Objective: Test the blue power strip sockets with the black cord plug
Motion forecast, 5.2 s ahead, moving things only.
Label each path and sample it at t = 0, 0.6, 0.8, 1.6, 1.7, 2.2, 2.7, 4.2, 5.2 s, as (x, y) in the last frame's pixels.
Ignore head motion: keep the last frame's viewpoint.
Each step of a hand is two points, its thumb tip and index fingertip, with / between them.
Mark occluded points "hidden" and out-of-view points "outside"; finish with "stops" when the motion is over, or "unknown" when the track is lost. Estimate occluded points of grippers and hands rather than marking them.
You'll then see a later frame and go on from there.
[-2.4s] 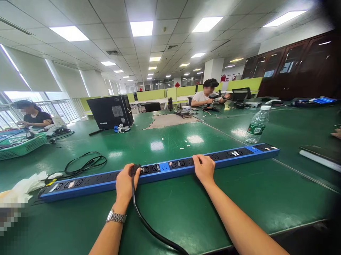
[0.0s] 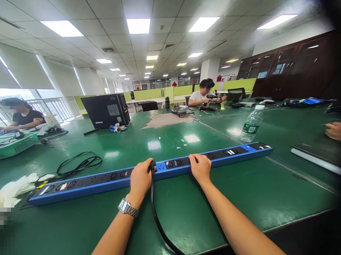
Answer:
black power cord plug: (152, 166) (160, 164) (159, 164) (161, 166) (162, 165) (163, 156) (171, 164) (185, 152) (180, 159)
left hand: (153, 167)/(153, 159) (163, 164)/(161, 159) (163, 164)/(159, 160) (160, 169)/(159, 159) (158, 169)/(154, 158) (162, 173)/(155, 164) stops
right hand: (191, 155)/(189, 159) (191, 155)/(189, 159) (191, 154)/(189, 159) (179, 154)/(178, 158) (163, 157)/(167, 157) (161, 156)/(162, 160) (171, 159)/(172, 164) (184, 154)/(183, 152) (178, 160)/(179, 159)

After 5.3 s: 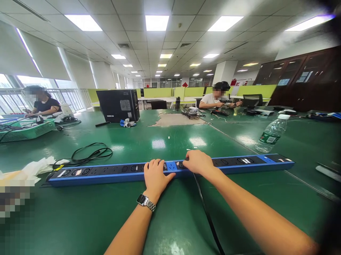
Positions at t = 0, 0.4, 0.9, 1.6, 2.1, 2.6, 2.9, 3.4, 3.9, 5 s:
black power cord plug: (187, 160) (173, 163) (170, 167) (174, 164) (168, 165) (150, 165) (137, 167) (142, 167) (143, 169) (142, 171)
left hand: (173, 173)/(165, 162) (172, 172)/(165, 162) (171, 172)/(165, 162) (173, 169)/(174, 156) (170, 163)/(169, 158) (154, 163)/(151, 160) (142, 164)/(139, 161) (145, 166)/(144, 159) (146, 168)/(147, 161) (141, 173)/(140, 164)
right hand: (185, 162)/(186, 160) (172, 164)/(173, 162) (172, 163)/(172, 166) (176, 158)/(172, 161) (182, 162)/(180, 161) (182, 162)/(180, 160) (182, 161)/(180, 160) (183, 162)/(180, 161) (183, 161)/(180, 160) (141, 165)/(149, 164)

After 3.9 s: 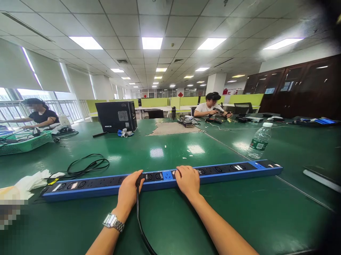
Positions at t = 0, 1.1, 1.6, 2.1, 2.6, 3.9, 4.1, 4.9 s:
black power cord plug: (140, 179) (138, 181) (137, 164) (151, 177) (171, 173) (170, 170) (174, 173) (197, 170)
left hand: (143, 178)/(143, 171) (137, 183)/(137, 174) (140, 182)/(139, 174) (144, 180)/(138, 173) stops
right hand: (178, 170)/(176, 169) (138, 175)/(146, 174) (138, 163)/(138, 164) (151, 173)/(148, 178) (171, 171)/(170, 174) (169, 167)/(168, 173) (175, 169)/(173, 175) (196, 167)/(195, 171)

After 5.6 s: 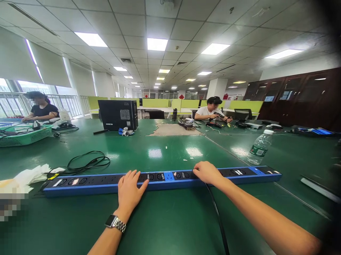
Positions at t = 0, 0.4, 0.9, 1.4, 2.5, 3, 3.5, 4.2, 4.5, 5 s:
black power cord plug: (196, 172) (195, 167) (174, 172) (167, 172) (173, 174) (162, 172) (145, 175) (142, 178) (140, 178) (144, 176)
left hand: (145, 180)/(140, 173) (146, 180)/(141, 173) (145, 179)/(141, 173) (146, 179)/(141, 173) (170, 177)/(172, 170) (166, 170)/(165, 166) (149, 174)/(147, 171) (144, 178)/(146, 171) (144, 177)/(143, 170) (150, 175)/(147, 169)
right hand: (196, 171)/(196, 175) (196, 166)/(196, 168) (175, 171)/(176, 171) (168, 171)/(169, 172) (178, 175)/(175, 173) stops

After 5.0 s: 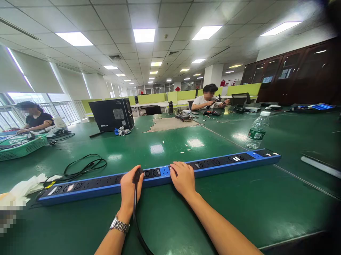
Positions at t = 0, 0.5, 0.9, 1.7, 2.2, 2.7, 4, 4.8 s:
black power cord plug: (137, 175) (159, 172) (160, 169) (164, 171) (174, 169) (194, 164) (192, 160) (162, 170)
left hand: (142, 173)/(140, 167) (160, 172)/(163, 166) (165, 167)/(162, 165) (162, 178)/(161, 167) (166, 178)/(160, 167) (166, 179)/(160, 167) (165, 179)/(161, 167) (162, 179)/(160, 167)
right hand: (172, 168)/(169, 166) (177, 165)/(175, 164) (181, 164)/(178, 167) (162, 169)/(165, 171) (176, 166)/(176, 170) (195, 162)/(195, 165) (192, 160)/(193, 160) (160, 168)/(163, 167)

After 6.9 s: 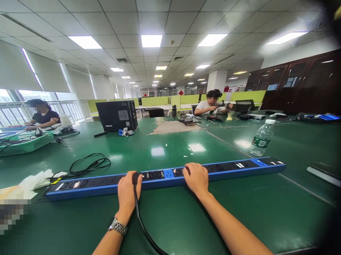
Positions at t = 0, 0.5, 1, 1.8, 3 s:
black power cord plug: (135, 178) (134, 177) (140, 177) (148, 175) (171, 174)
left hand: (142, 175)/(138, 174) (139, 174)/(136, 172) (143, 177)/(143, 170) (148, 174)/(152, 167) (171, 175)/(171, 167)

